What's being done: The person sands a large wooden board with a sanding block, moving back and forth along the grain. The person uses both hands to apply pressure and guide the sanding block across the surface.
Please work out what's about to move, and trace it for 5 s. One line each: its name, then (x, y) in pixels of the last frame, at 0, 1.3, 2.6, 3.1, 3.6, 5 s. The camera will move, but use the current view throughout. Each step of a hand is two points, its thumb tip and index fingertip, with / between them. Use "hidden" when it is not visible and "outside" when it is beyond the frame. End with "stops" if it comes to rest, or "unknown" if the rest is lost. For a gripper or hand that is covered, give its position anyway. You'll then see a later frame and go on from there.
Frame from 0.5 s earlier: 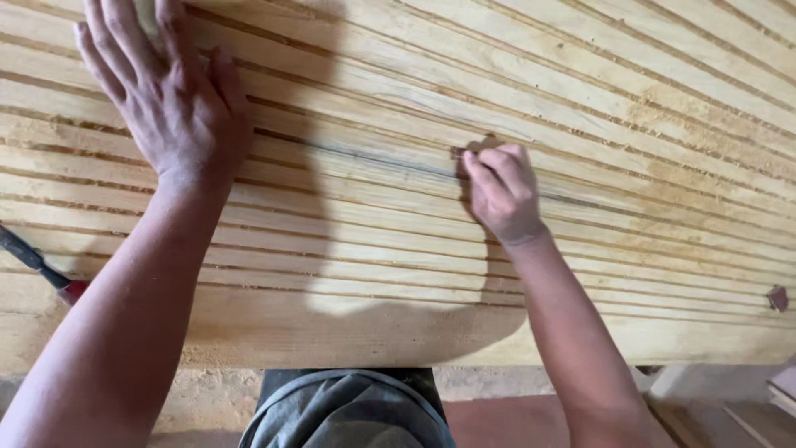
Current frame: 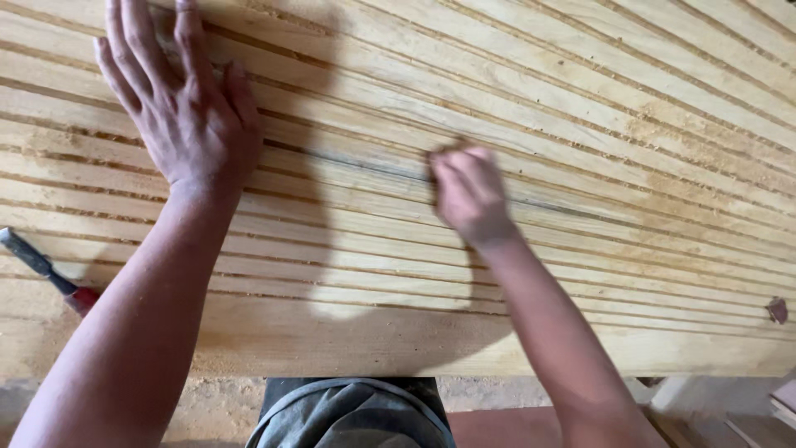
small folded piece of sandpaper: (435, 154) (525, 164) (465, 154) (440, 153) (424, 131) (413, 136)
left hand: (237, 67)/outside (223, 64)/outside (221, 60)/outside (225, 64)/outside (233, 63)/outside (233, 61)/outside
right hand: (438, 157)/(432, 153) (529, 166)/(529, 165) (471, 151)/(467, 155) (448, 147)/(447, 153) (439, 146)/(436, 146) (411, 141)/(410, 142)

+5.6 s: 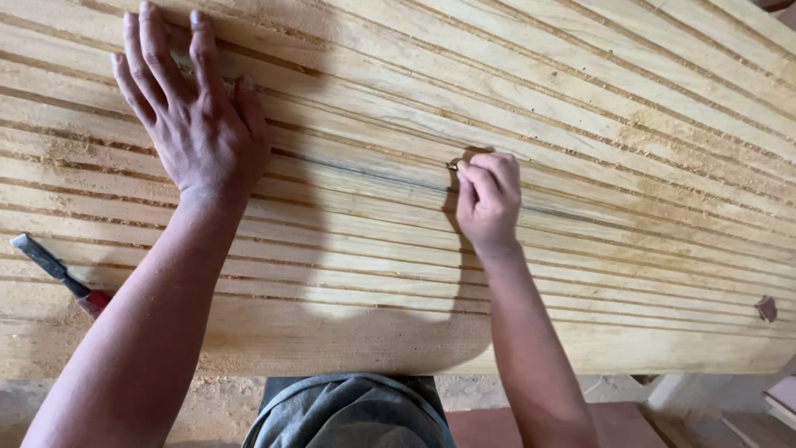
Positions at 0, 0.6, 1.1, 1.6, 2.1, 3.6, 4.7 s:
small folded piece of sandpaper: (455, 165) (383, 147) (462, 164) (561, 190) (562, 198) (501, 186) (470, 181)
left hand: (247, 84)/(198, 18) (242, 80)/(191, 19) (237, 75)/(192, 16) (232, 89)/(193, 21) (373, 189)/(378, 144) (265, 126)/(212, 76) (273, 134)/(225, 83)
right hand: (448, 158)/(447, 164) (398, 157)/(397, 162) (464, 170)/(461, 173) (566, 187)/(564, 190) (564, 204)/(567, 201) (496, 183)/(497, 187) (483, 192)/(487, 194)

